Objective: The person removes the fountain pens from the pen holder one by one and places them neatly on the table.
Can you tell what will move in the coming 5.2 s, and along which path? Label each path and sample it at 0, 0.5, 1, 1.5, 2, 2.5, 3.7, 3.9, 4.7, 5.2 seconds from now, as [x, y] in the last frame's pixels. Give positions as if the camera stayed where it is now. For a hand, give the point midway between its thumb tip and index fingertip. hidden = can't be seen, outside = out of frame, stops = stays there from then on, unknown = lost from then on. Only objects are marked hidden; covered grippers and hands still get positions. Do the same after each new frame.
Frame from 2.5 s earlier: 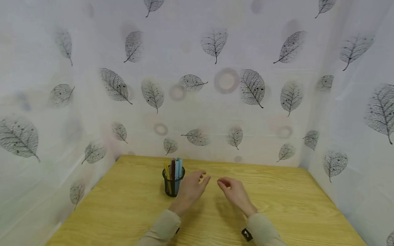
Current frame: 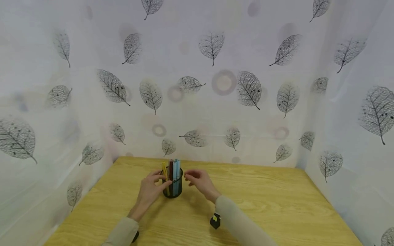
light blue fountain pen: [175, 178] [175, 178] [175, 178] [175, 178] [175, 178] [176, 179] [175, 179] [176, 177] [178, 174] [182, 166]
right hand: [185, 175] [182, 168] [180, 166] [178, 166] [176, 164] [176, 166] [175, 168] [177, 165] [181, 159] [187, 154]

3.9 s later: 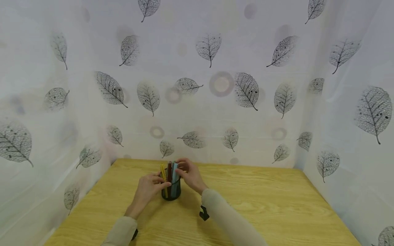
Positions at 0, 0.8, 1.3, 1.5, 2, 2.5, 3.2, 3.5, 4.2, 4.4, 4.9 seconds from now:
light blue fountain pen: [174, 178] [176, 175] [180, 167] [181, 166] [184, 165] [190, 171] [198, 177] [203, 178] [210, 181] [212, 184] [217, 187]
right hand: [175, 166] [179, 160] [185, 155] [187, 154] [190, 154] [194, 158] [200, 164] [203, 164] [209, 168] [211, 170] [214, 173]

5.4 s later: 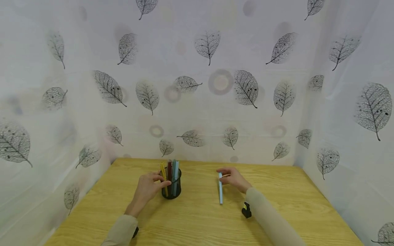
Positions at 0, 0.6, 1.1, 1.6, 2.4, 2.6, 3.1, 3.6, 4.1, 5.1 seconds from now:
light blue fountain pen: [221, 189] [224, 189] [229, 192] [231, 192] [231, 193] [231, 193] [231, 193] [231, 193] [232, 193] [232, 190]
right hand: [218, 176] [222, 177] [226, 180] [228, 181] [228, 183] [228, 183] [228, 183] [229, 183] stops

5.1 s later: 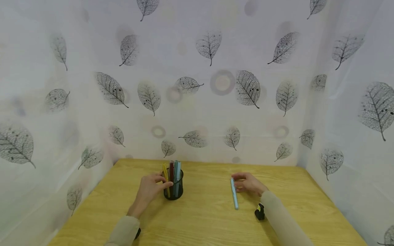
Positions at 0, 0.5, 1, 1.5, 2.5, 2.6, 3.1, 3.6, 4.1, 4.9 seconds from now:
right hand: [233, 181] [233, 176] [226, 172] [212, 174] [190, 173] [189, 173] [185, 170] [181, 168] [178, 167] [177, 166]

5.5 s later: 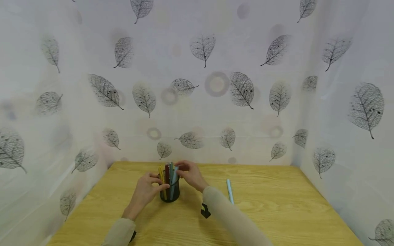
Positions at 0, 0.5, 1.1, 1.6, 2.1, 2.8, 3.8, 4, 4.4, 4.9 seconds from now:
light blue fountain pen: [174, 180] [175, 180] [178, 173] [183, 167] [192, 166] [195, 170] [204, 179] [206, 180] [210, 184] [212, 189]
right hand: [175, 168] [177, 168] [182, 160] [191, 154] [198, 154] [200, 159] [204, 166] [206, 167] [209, 171] [209, 176]

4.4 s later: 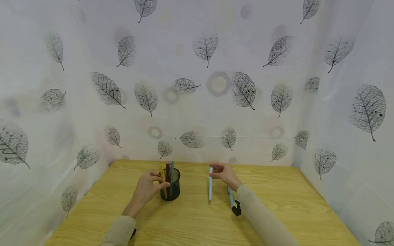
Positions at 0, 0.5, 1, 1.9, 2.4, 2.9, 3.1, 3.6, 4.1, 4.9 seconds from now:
light blue fountain pen: [211, 183] [212, 188] [216, 193] [221, 193] stops
right hand: [209, 170] [210, 175] [213, 182] [218, 183] [220, 184] [220, 182] [220, 180] [216, 178] [207, 176] [192, 176]

